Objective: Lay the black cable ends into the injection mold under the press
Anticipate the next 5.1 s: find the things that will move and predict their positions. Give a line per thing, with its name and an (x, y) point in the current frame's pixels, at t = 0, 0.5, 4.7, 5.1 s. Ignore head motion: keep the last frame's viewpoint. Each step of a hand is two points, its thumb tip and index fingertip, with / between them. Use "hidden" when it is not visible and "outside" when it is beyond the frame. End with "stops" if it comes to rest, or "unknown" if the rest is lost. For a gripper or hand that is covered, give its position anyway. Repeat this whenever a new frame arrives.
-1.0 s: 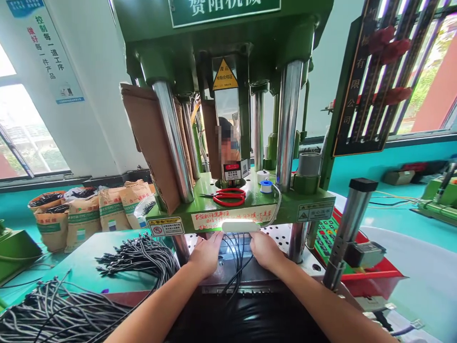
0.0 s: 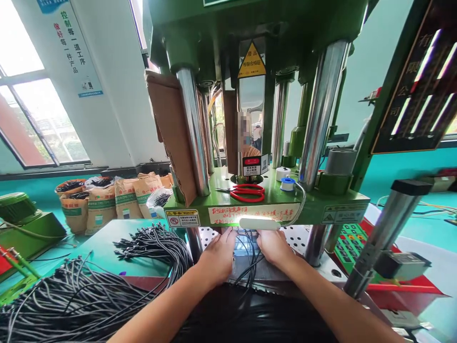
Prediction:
left hand: (231, 255)/(238, 239) (229, 284)/(231, 298) (236, 259)/(248, 245) (239, 241)/(241, 231)

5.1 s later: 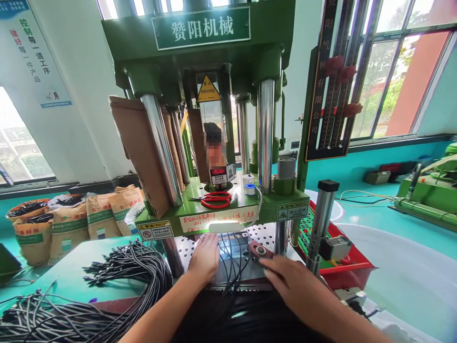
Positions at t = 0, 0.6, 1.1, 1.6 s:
small bunch of black cables: (234, 265) (234, 273) stops
left hand: (217, 248)/(219, 238) (220, 248)/(221, 241) (231, 248)/(233, 241) (234, 250)/(236, 240)
right hand: (270, 273)/(262, 268) (231, 246)/(236, 245) (235, 244)/(233, 241) (234, 245)/(229, 243)

